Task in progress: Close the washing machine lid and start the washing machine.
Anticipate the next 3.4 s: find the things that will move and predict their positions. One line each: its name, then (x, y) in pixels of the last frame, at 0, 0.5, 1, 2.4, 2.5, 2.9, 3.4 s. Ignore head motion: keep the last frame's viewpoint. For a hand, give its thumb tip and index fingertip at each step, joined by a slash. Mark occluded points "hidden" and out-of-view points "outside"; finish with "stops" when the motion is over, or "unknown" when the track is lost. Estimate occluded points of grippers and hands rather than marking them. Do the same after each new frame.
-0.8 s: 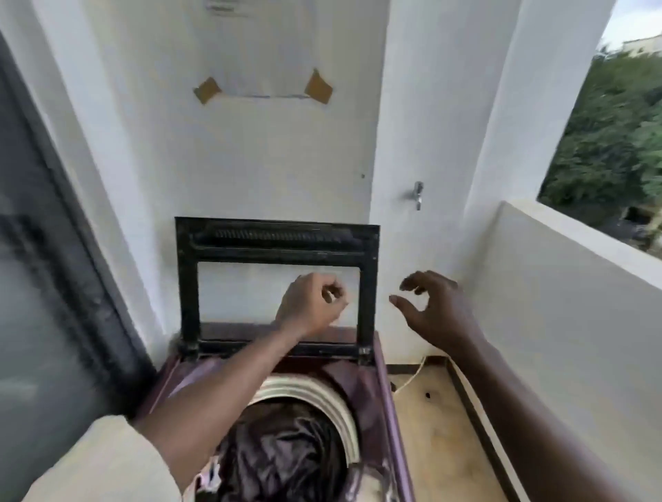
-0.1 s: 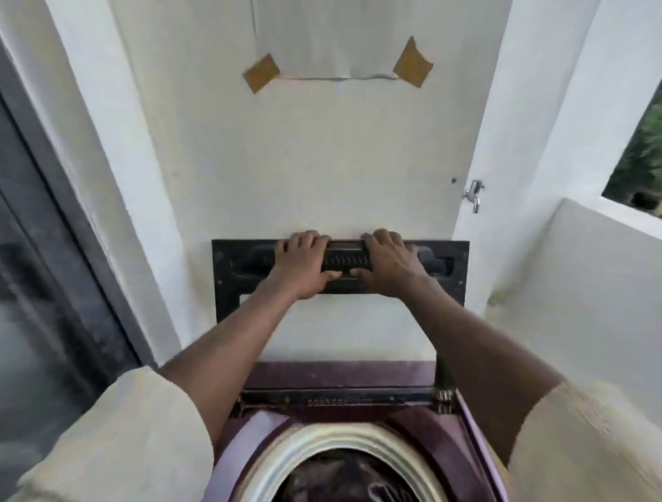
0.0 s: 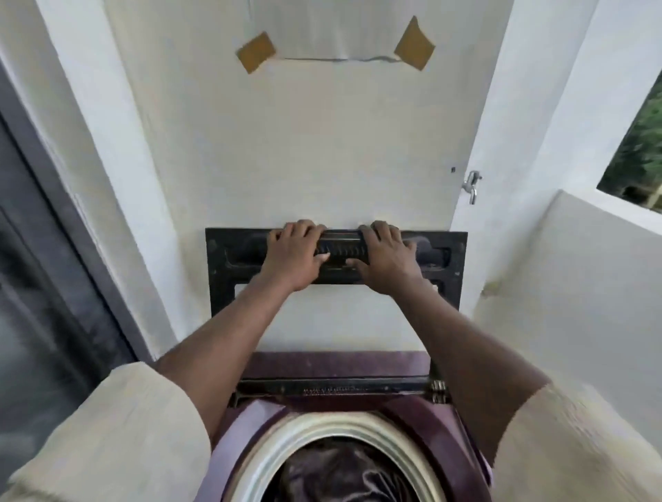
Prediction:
maroon washing machine lid with glass window: (336, 307) (357, 341) outside outside stops
left hand: (328, 251)/(322, 224) (340, 287)/(327, 259) outside outside outside outside outside
right hand: (349, 259)/(363, 229) (362, 290)/(380, 265) outside outside outside outside outside

